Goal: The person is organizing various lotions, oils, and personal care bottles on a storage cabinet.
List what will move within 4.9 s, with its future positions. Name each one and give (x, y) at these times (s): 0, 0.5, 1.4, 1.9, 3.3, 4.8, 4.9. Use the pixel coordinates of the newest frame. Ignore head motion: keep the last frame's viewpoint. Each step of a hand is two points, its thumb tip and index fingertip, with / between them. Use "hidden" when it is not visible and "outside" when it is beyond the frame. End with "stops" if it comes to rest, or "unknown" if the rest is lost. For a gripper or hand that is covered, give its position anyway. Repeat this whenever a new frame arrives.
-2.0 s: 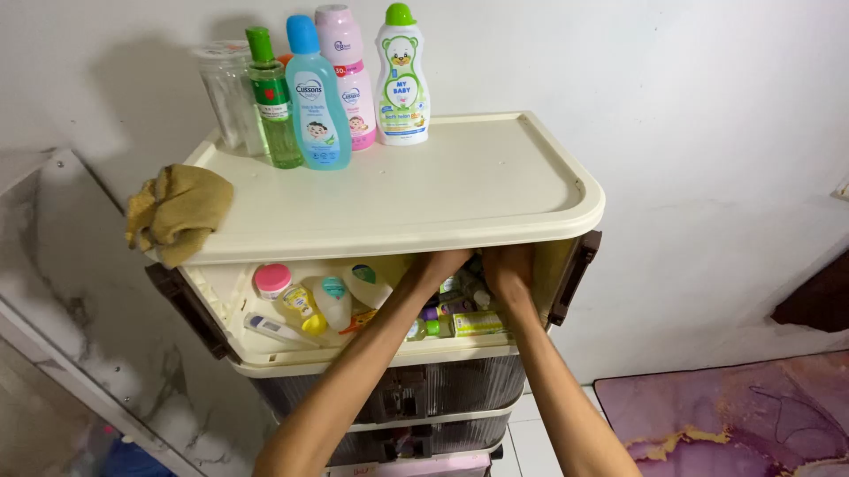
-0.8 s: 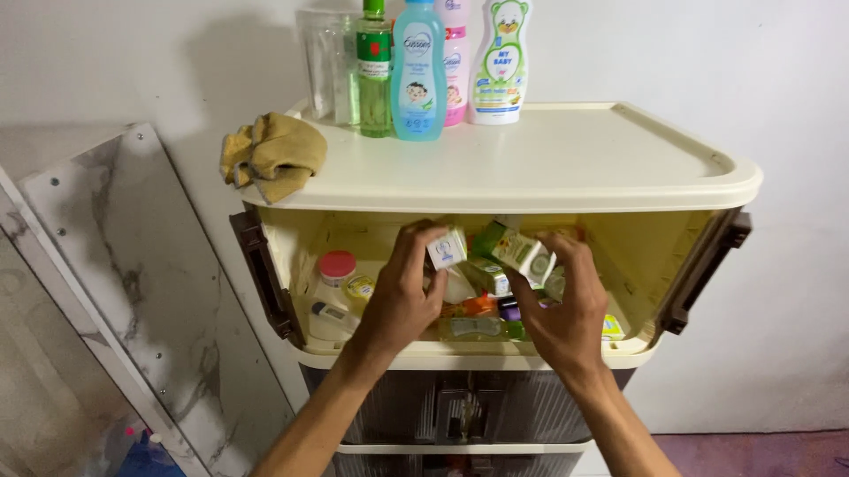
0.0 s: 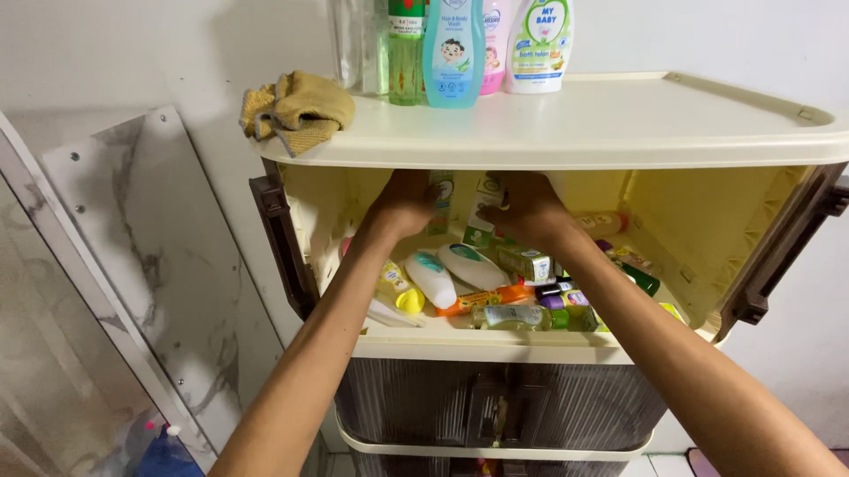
green My Baby carton: (440, 201) (432, 224) (452, 238) (452, 238) (452, 238) hidden hidden
white and green carton with round logo: (486, 209) (484, 227) (482, 227) (482, 227) hidden hidden hidden
small pale pink bottle with pink cap: (596, 224) (596, 224) hidden hidden (628, 317) (537, 68) (533, 70)
left hand: (436, 191)/(431, 180) (434, 216)/(426, 199) (541, 252)/(562, 247) (530, 262)/(555, 255) (583, 345)/(601, 290) (535, 94)/(513, 69) (534, 98)/(512, 72)
right hand: (480, 215)/(484, 176) (488, 224)/(498, 187) (589, 264)/(584, 230) (586, 268)/(589, 240) (647, 346)/(662, 307) (548, 74)/(547, 53) (542, 76)/(544, 58)

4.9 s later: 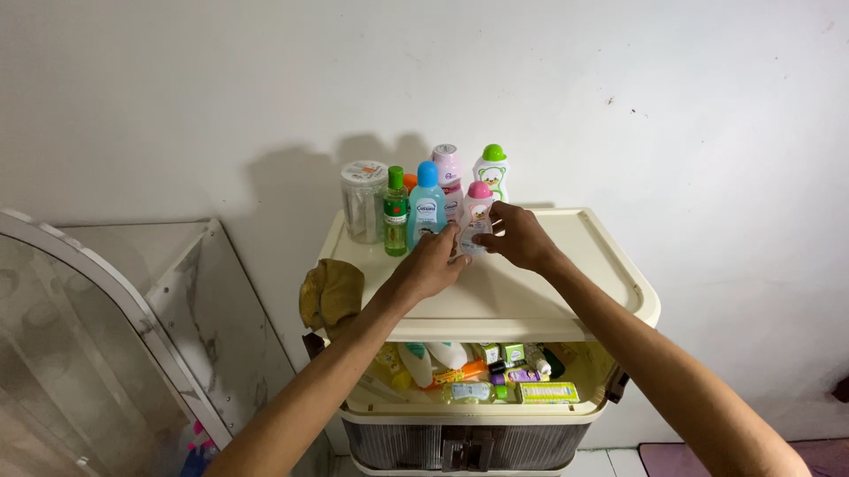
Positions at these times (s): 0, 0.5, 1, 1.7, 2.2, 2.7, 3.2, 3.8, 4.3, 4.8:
left hand: (470, 257)/(459, 235) (470, 262)/(460, 240) (472, 269)/(459, 243) (475, 318)/(471, 293) (457, 399)/(455, 381) (461, 401)/(459, 389) (486, 382)/(480, 369) (492, 346)/(480, 330) (487, 327)/(478, 307) (486, 288)/(473, 259)
right hand: (476, 239)/(479, 222) (471, 239)/(485, 218) (473, 243)/(482, 217) (505, 310)/(513, 296) (476, 407)/(481, 395) (510, 418)/(509, 410) (543, 410)/(543, 404) (535, 357)/(532, 346) (510, 323)/(517, 309) (497, 290)/(508, 272)

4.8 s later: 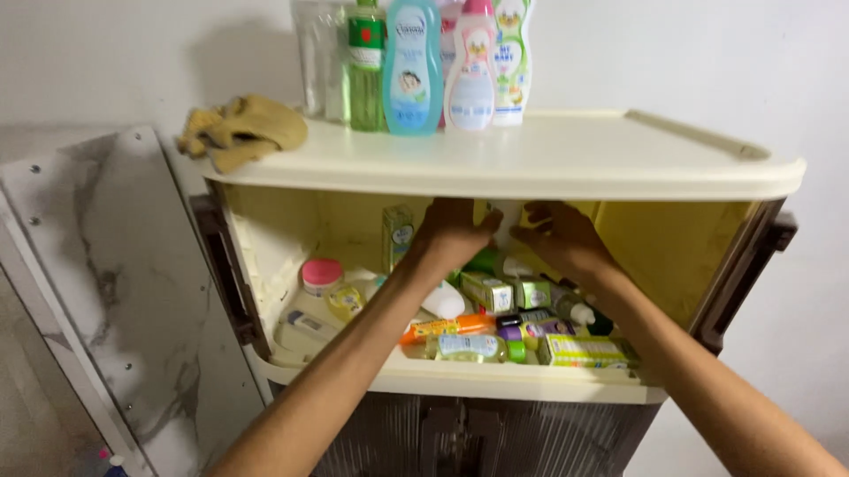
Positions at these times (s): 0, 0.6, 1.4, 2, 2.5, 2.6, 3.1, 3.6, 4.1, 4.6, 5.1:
white bottle with orange cap: (505, 225) (505, 205) (522, 251) (618, 291) outside outside (650, 2) (577, 52) (550, 49) (537, 48) outside
left hand: (500, 219)/(481, 184) (509, 209)/(494, 184) (514, 258)/(507, 236) (652, 330)/(612, 204) outside outside outside (581, 95)/(540, 60) (570, 100)/(530, 70) (554, 96)/(516, 67) (555, 66)/(525, 33)
right hand: (515, 233)/(530, 215) (490, 231)/(512, 196) (525, 266)/(527, 247) (612, 370)/(613, 223) outside outside (646, 77)/(658, 24) (569, 97)/(592, 66) (551, 100)/(568, 77) (538, 98)/(557, 79) (559, 29)/outside

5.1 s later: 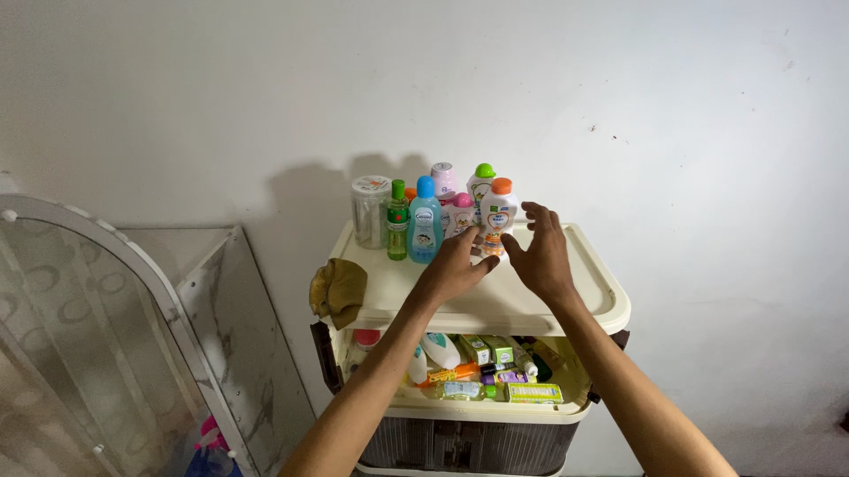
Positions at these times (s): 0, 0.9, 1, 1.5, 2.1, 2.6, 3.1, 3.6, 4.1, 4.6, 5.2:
white and green carton with round logo: hidden hidden hidden hidden hidden hidden (460, 339) (449, 375) (435, 416) (467, 375) (543, 259)
left hand: (498, 264)/(488, 233) (429, 349)/(425, 344) (432, 344)/(426, 339) (454, 329)/(454, 322) (457, 320)/(455, 311) (459, 314)/(451, 304) (468, 339)/(451, 316) (457, 392)/(440, 358) (436, 436)/(431, 402) (465, 400)/(455, 362) (536, 285)/(525, 262)
right hand: (502, 241)/(524, 208) (454, 359)/(457, 350) (459, 350)/(461, 341) (457, 334)/(465, 326) (459, 329)/(462, 321) (465, 325)/(469, 313) (462, 353)/(468, 329) (455, 393)/(468, 367) (439, 444)/(455, 410) (468, 406)/(487, 363) (544, 282)/(567, 245)

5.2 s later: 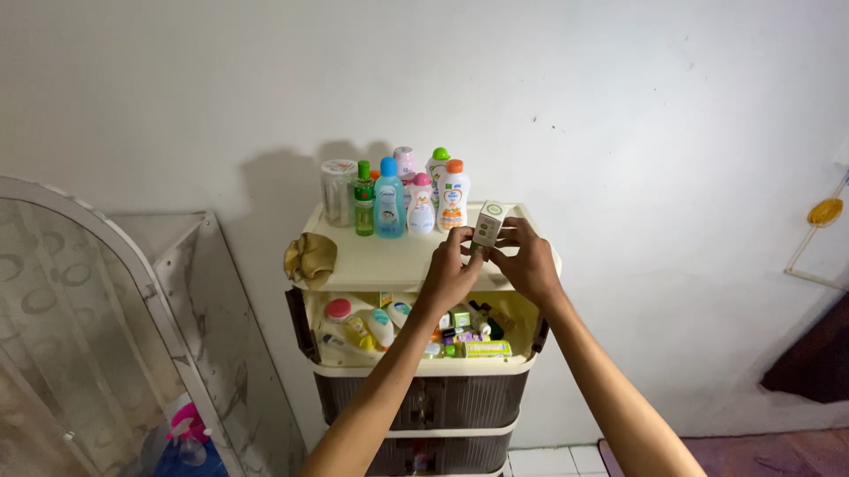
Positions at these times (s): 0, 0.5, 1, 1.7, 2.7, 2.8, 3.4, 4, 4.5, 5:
white and green carton with round logo: (487, 228) (487, 221) (482, 206) stops
left hand: (482, 251)/(474, 233) (484, 243)/(478, 225) (479, 233)/(475, 217) (490, 239)/(483, 223) (398, 350)/(399, 350) (394, 353)/(395, 353) (393, 345)/(391, 339) (391, 301)/(379, 281) (391, 291)/(386, 270) (400, 300)/(392, 279)
right hand: (489, 248)/(507, 218) (490, 236)/(499, 216) (481, 221)/(492, 205) (483, 221)/(503, 201) (434, 364)/(436, 358) (428, 369)/(429, 362) (419, 369)/(422, 359) (400, 308)/(404, 291) (395, 306)/(397, 288) (404, 308)/(410, 279)

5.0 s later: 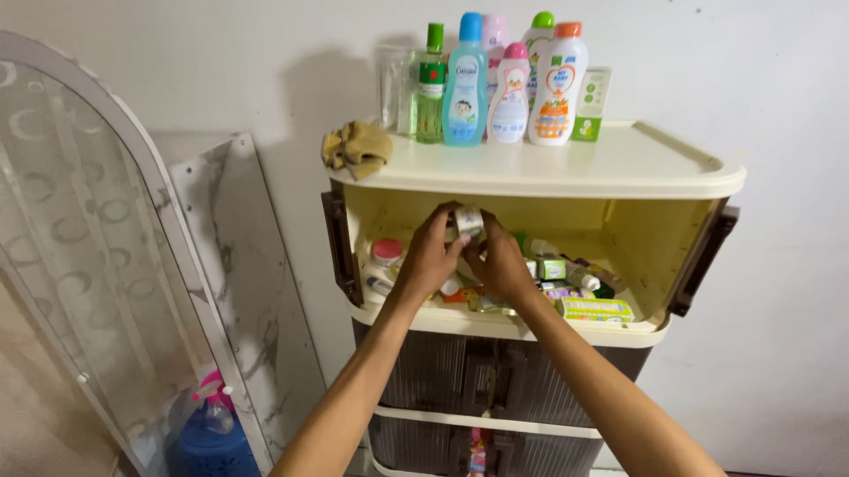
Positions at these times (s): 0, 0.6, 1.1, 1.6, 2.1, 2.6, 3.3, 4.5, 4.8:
green My Baby carton: (467, 227) (557, 242) (723, 103) (709, 63) (693, 91) (678, 95) (625, 88) (653, 97) (653, 93)
white and green carton with round logo: (590, 105) (590, 105) (590, 105) (590, 105) (599, 111) (598, 138) hidden (614, 131) (613, 128)
left hand: (465, 235)/(456, 205) (548, 270)/(533, 225) (685, 165)/(662, 113) (670, 106)/(641, 99) (629, 98)/(620, 69) (612, 93)/(622, 77) (617, 99)/(624, 81) (621, 90)/(640, 67) (620, 94)/(634, 74)
right hand: (468, 249)/(479, 210) (540, 290)/(551, 253) (650, 213)/(669, 146) (678, 112)/(685, 82) (675, 124)/(679, 102) (669, 119)/(676, 99) (622, 129)/(621, 110) (652, 133)/(647, 116) (653, 129)/(647, 115)

